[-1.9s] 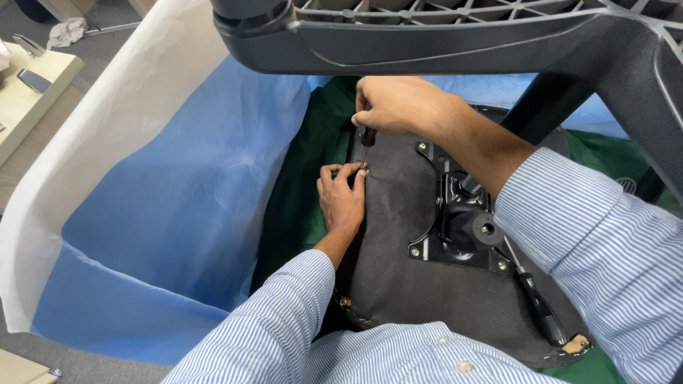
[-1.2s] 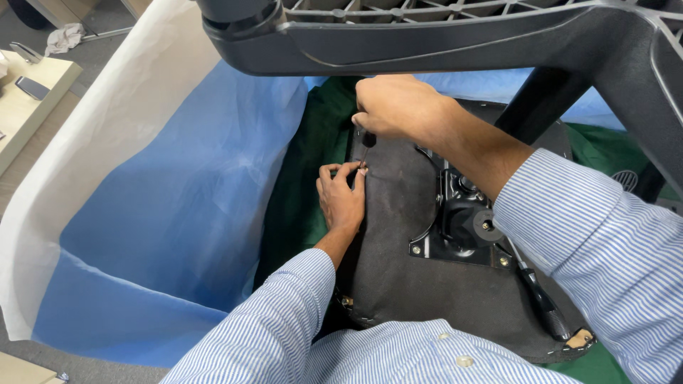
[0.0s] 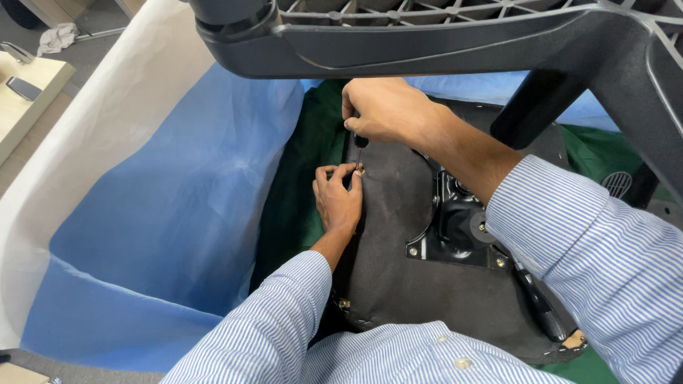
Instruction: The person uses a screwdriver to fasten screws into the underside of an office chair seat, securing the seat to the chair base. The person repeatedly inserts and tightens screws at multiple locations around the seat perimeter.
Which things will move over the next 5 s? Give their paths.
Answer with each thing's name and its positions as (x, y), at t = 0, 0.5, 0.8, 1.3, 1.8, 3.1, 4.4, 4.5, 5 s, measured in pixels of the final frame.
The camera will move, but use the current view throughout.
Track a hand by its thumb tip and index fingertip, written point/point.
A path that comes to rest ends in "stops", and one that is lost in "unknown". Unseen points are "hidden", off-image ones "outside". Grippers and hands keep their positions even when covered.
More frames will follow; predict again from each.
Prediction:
black-handled screwdriver: (361, 138) (364, 135) (364, 136) (363, 134) (364, 139) (361, 134) (361, 152) (365, 150) (369, 151)
left hand: (359, 175)/(357, 172) (360, 176)/(358, 173) (360, 175)/(358, 172) (362, 173)/(356, 170) (363, 172)/(354, 173) (369, 157)/(344, 112) (374, 158)/(367, 126) (374, 158)/(370, 125) (391, 148)/(365, 134)
right hand: (354, 125)/(355, 118) (362, 120)/(363, 117) (362, 119)/(363, 116) (371, 135)/(361, 130) (362, 134)/(367, 113) (359, 149)/(348, 136) (356, 169)/(361, 163) (354, 168)/(362, 168) (367, 155)/(358, 155)

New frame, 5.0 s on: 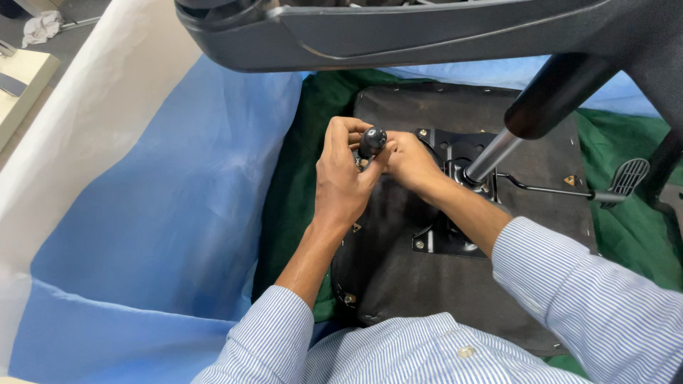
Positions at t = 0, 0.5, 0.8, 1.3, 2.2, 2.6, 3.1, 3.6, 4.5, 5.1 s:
black-handled screwdriver: (370, 146) (370, 136) (376, 138) (366, 146) (369, 145) (370, 141) (358, 147) (377, 136) (354, 143) (362, 123)
left hand: (395, 143)/(367, 129) (384, 149)/(374, 130) (364, 172)/(362, 157) (361, 166)/(363, 158) (361, 169)/(360, 159) (364, 167)/(357, 162) (360, 170)/(354, 163) (359, 169)/(356, 164) (362, 169)/(352, 167) (361, 168)/(351, 170)
right hand: (369, 150)/(359, 149) (361, 146)/(378, 122) (379, 140)/(382, 120) (367, 129)/(382, 122) (371, 130)/(396, 129) (374, 148)/(366, 139) (355, 150)/(371, 143) (373, 119)/(387, 119) (366, 136)/(355, 135) (365, 133)/(359, 104)

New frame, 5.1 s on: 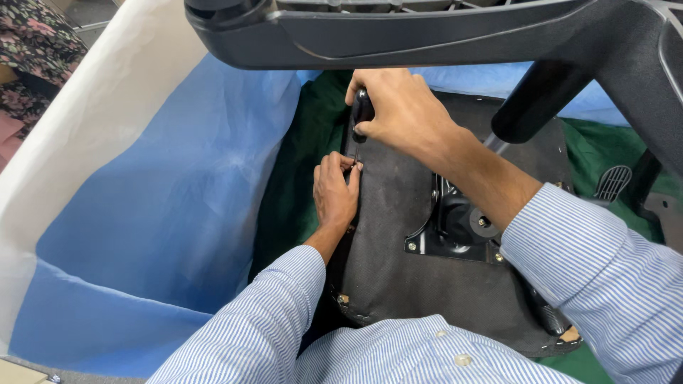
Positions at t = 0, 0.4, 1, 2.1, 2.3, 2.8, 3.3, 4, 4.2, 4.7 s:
black-handled screwdriver: (362, 119) (360, 130) (358, 126) (364, 131) (361, 131) (361, 130) (363, 129) (366, 136) stops
left hand: (359, 165)/(349, 166) (359, 166)/(351, 164) (364, 139)/(355, 119) (356, 168)/(355, 155) (356, 168)/(352, 156) (360, 165)/(352, 157) (359, 165)/(348, 154) (361, 164)/(354, 152) (361, 164)/(352, 153) (363, 165)/(358, 155)
right hand: (364, 129)/(359, 101) (367, 137)/(349, 126) (366, 130)/(348, 106) (361, 130)/(366, 107) (360, 123)/(360, 110) (371, 136)/(352, 125) (366, 131)/(355, 108) (356, 117)/(370, 108) (362, 129)/(360, 104) (376, 138)/(359, 128)

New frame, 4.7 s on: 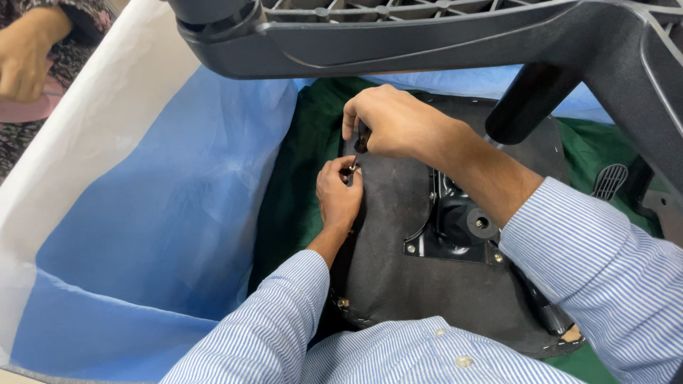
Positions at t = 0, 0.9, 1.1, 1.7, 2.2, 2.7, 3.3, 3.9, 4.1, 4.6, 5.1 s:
black-handled screwdriver: (362, 141) (359, 144) (356, 146) (355, 144) (349, 143) (357, 137) (361, 137) (359, 133) (358, 135) (361, 134) (337, 148)
left hand: (359, 170)/(353, 160) (356, 169)/(349, 170) (357, 168)/(348, 173) (354, 171)/(352, 167) (356, 171)/(349, 174) (357, 171)/(350, 173) (356, 173)/(352, 170) (358, 170)/(349, 169) (358, 170)/(347, 171) (359, 170)/(348, 172) (362, 175)/(341, 163)
right hand: (370, 144)/(353, 134) (372, 145)/(359, 130) (370, 146)/(353, 145) (357, 141)/(354, 125) (357, 153)/(347, 142) (359, 134)/(357, 114) (364, 142)/(379, 120) (375, 136)/(356, 121) (371, 140)/(355, 136) (358, 131)/(357, 106) (355, 147)/(341, 143)

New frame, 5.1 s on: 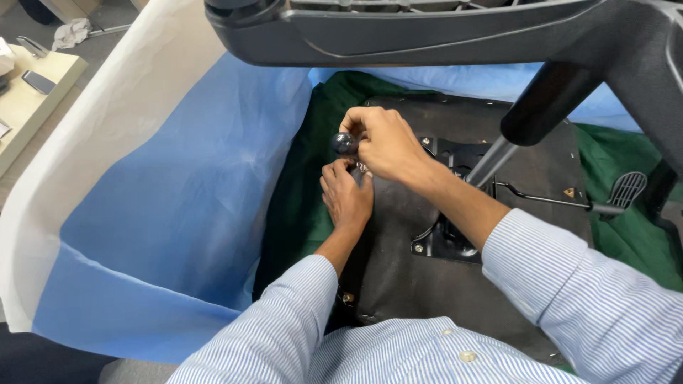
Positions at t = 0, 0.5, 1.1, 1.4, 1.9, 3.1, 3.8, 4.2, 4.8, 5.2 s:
black-handled screwdriver: (346, 145) (355, 133) (352, 130) (356, 121) (351, 130) (351, 122) (350, 122) (377, 123) (354, 116) (365, 113)
left hand: (371, 173)/(349, 161) (359, 157)/(358, 143) (357, 144)/(344, 98) (358, 122)/(365, 97) (366, 117)/(354, 118) (345, 104)/(353, 92) (370, 101)/(365, 106) (391, 114)/(397, 103) (369, 91)/(370, 102) (379, 98)/(372, 90)
right hand: (364, 145)/(350, 140) (363, 145)/(351, 138) (354, 150)/(354, 149) (358, 176)/(356, 167) (363, 169)/(367, 167) (362, 168)/(365, 164) (362, 168)/(366, 164) (370, 169)/(376, 172) (365, 175)/(359, 172) (366, 169)/(361, 170)

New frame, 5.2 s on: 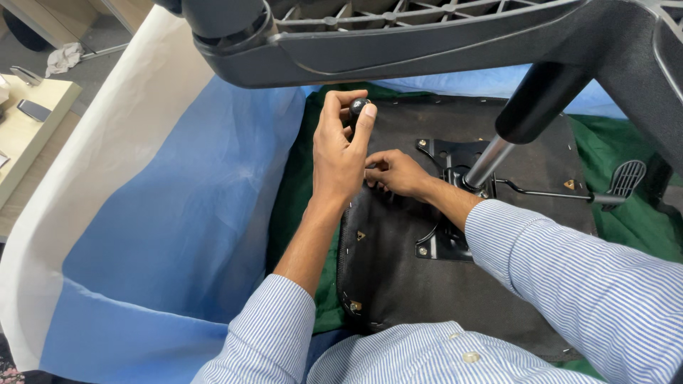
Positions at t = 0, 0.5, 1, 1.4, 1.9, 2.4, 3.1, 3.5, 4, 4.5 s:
black-handled screwdriver: (359, 121) (341, 130) (369, 134) (363, 127) (354, 126) (362, 122) (359, 123) (359, 126) (349, 139) (354, 130)
left hand: (372, 105)/(364, 97) (359, 105)/(356, 110) (377, 119)/(387, 123) (381, 110)/(367, 114) (343, 101)/(359, 105) (383, 105)/(368, 101) (347, 106)/(367, 108) (378, 108)/(364, 114) (363, 113)/(369, 130) (359, 116)/(371, 117)

